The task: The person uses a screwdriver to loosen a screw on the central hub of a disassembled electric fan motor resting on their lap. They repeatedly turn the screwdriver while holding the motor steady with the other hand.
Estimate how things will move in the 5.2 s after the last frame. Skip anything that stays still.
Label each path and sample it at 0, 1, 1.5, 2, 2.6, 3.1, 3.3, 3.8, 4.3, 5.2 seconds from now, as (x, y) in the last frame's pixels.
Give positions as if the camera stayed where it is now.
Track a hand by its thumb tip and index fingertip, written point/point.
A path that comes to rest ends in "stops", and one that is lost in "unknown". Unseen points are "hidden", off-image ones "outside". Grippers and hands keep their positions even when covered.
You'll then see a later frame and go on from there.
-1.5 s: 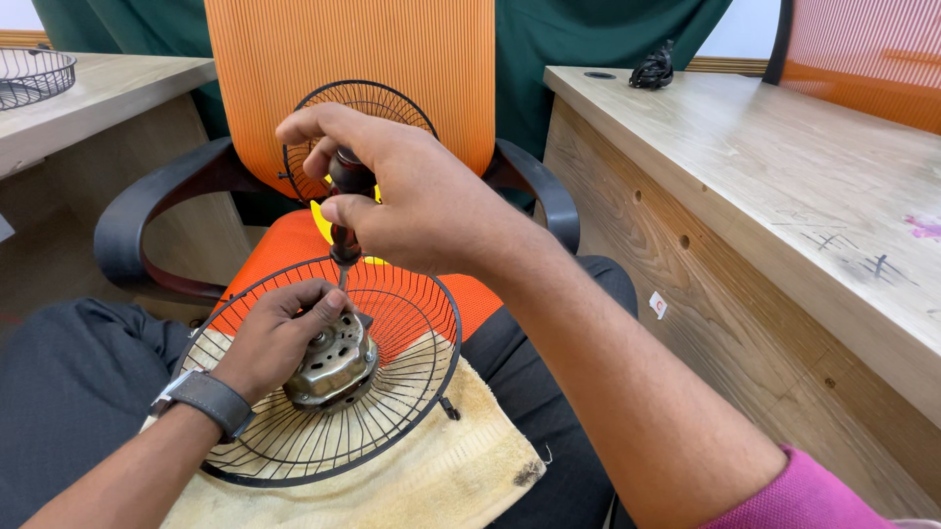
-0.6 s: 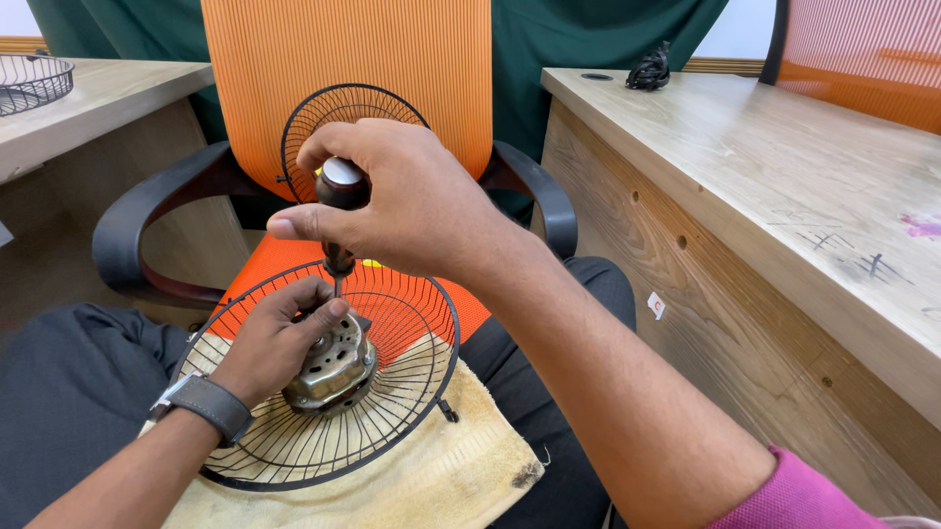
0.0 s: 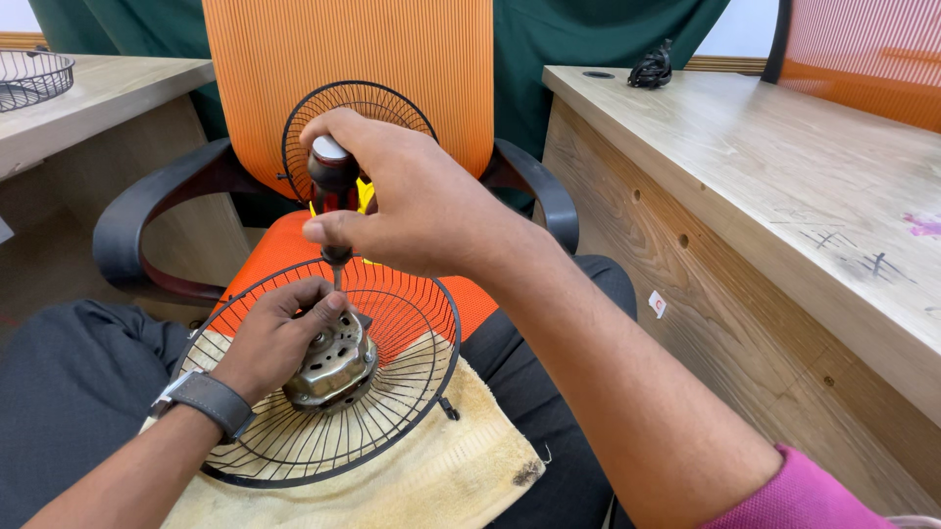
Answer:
red and black screwdriver: (335, 220) (345, 223) (338, 221) (336, 220) (336, 224) (346, 225) (342, 234) (344, 237) (351, 233) (342, 219)
right hand: (306, 223)/(304, 140) (318, 221)/(294, 103) (303, 222)/(297, 133) (299, 218)/(296, 122) (315, 226)/(288, 126) (332, 223)/(301, 128) (295, 231)/(307, 145) (290, 239)/(321, 131) (289, 201)/(319, 80) (316, 208)/(311, 140)

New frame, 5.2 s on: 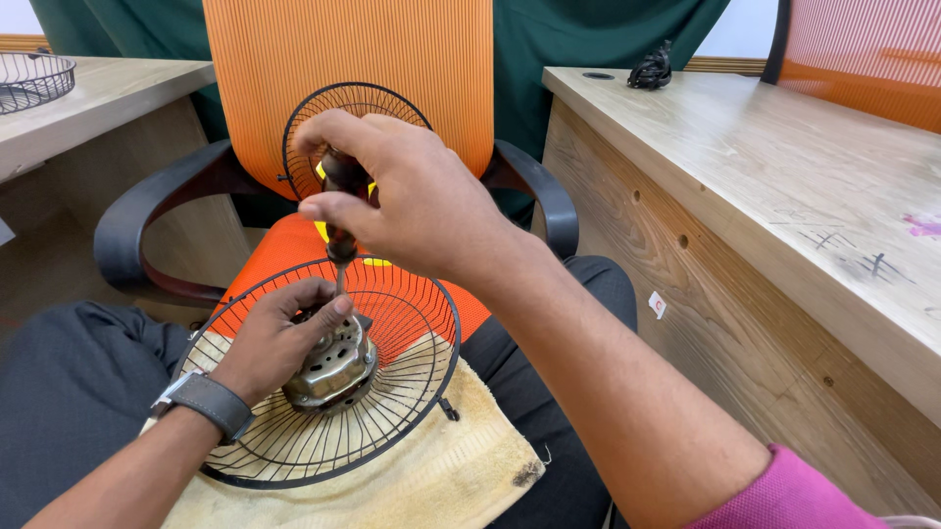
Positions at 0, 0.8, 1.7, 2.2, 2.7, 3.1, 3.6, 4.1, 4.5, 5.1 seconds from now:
right hand: (316, 210)/(311, 142) (313, 218)/(303, 147) (311, 211)/(293, 132) (303, 217)/(300, 142) (304, 237)/(302, 158) (316, 218)/(302, 134) (291, 224)/(286, 131) (287, 234)/(284, 115) (316, 210)/(328, 117) (300, 240)/(305, 150)

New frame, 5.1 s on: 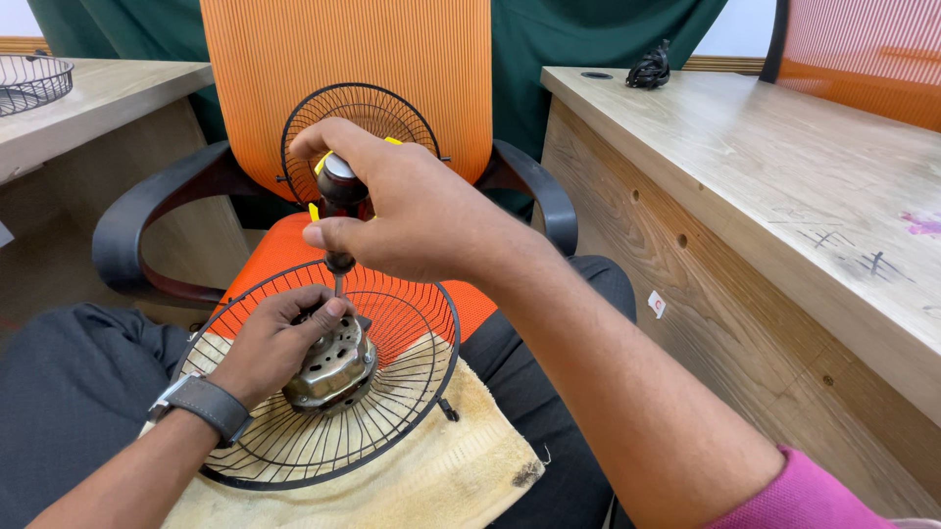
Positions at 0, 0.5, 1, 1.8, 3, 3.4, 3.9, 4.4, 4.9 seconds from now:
left hand: (339, 304)/(351, 319) (337, 300)/(350, 320) (338, 302)/(351, 315) (337, 303)/(348, 319) (340, 307)/(351, 315) (339, 306)/(353, 319) (340, 313)/(339, 313) (330, 336)/(331, 325) (328, 342)/(332, 330)
right hand: (300, 241)/(305, 152) (312, 222)/(305, 127) (305, 202)/(293, 148) (311, 220)/(304, 151) (316, 222)/(329, 169) (325, 221)/(321, 161) (299, 234)/(322, 151) (303, 202)/(334, 134) (297, 200)/(328, 144)

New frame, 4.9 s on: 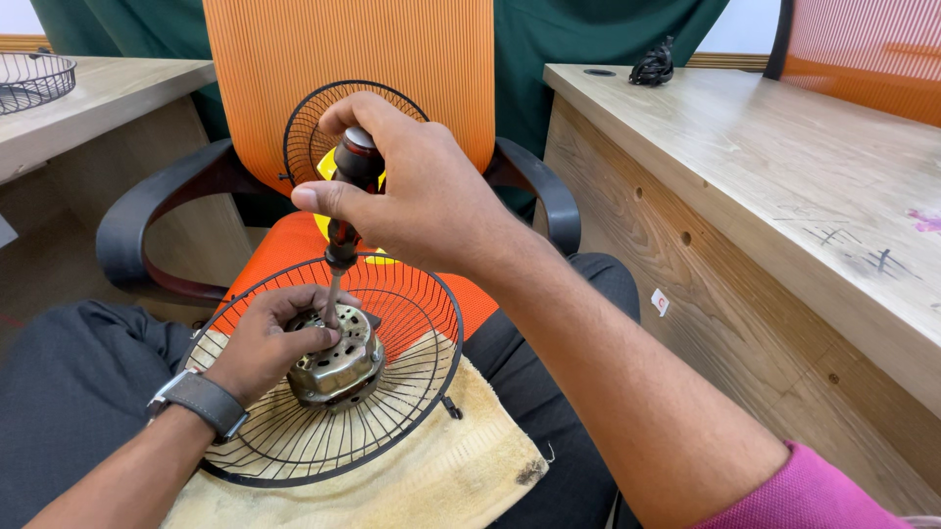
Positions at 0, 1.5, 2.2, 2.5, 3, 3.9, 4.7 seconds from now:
red and black screwdriver: (346, 226) (357, 223) (367, 220) (370, 222) (358, 223) (350, 227) (291, 210)
left hand: (331, 339)/(335, 327) (303, 350)/(336, 292) (312, 342)/(342, 300) (329, 330)/(350, 304) (348, 311)/(351, 312) (343, 305)/(346, 306) (334, 295)/(347, 306)
right hand: (302, 197)/(332, 141) (316, 189)/(344, 140) (325, 186)/(355, 143) (334, 189)/(365, 149) (325, 194)/(353, 142) (313, 206)/(343, 165) (231, 200)/(266, 130)

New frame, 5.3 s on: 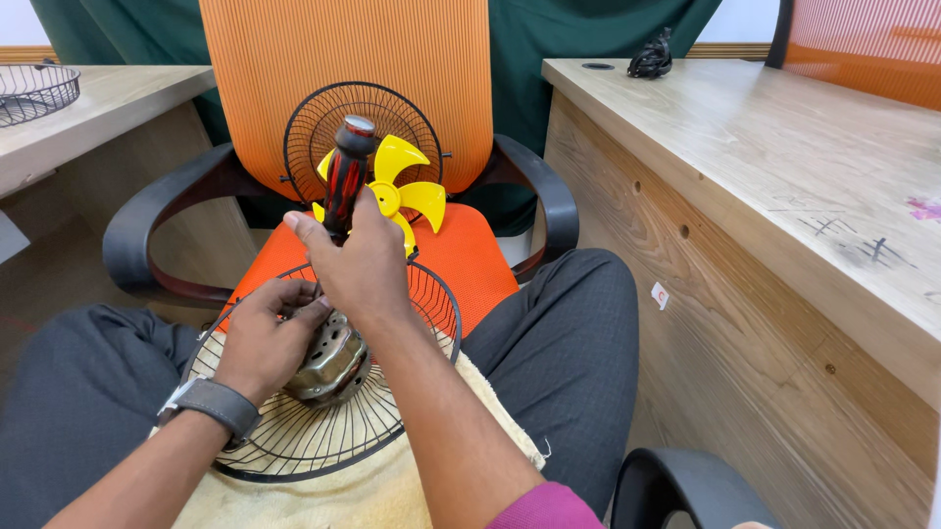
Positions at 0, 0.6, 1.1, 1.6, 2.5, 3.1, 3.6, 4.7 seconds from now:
red and black screwdriver: (340, 210) (315, 215) (298, 209) (311, 198) (335, 206) (342, 204) (328, 199) (331, 211)
left hand: (325, 303)/(321, 300) (315, 303)/(310, 301) (301, 311)/(304, 306) (317, 291)/(317, 302) (322, 294)/(329, 300) stops
right hand: (295, 222)/(335, 210) (274, 230)/(315, 216) (267, 226)/(299, 208) (285, 221)/(308, 198) (292, 224)/(329, 217) (312, 222)/(325, 190) (312, 215)/(327, 185) (295, 230)/(330, 217)

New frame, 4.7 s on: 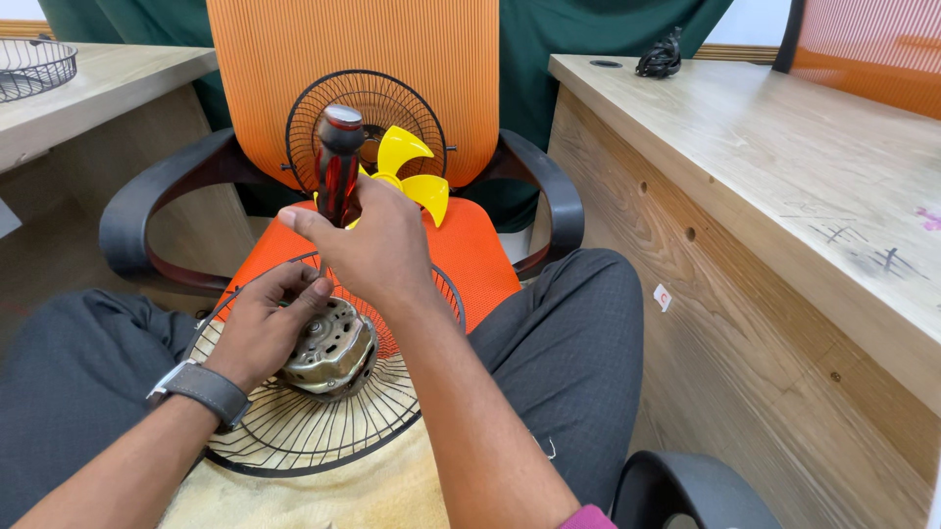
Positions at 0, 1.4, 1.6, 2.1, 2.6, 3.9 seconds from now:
left hand: (324, 286)/(328, 293) (325, 280)/(329, 277) (324, 278)/(331, 290) (324, 281)/(329, 292) (331, 288)/(329, 291) (297, 286)/(294, 278)
right hand: (296, 220)/(333, 207) (296, 222)/(323, 206) (306, 219)/(325, 190) (305, 218)/(341, 179) (308, 223)/(341, 199) (376, 320)/(388, 318)

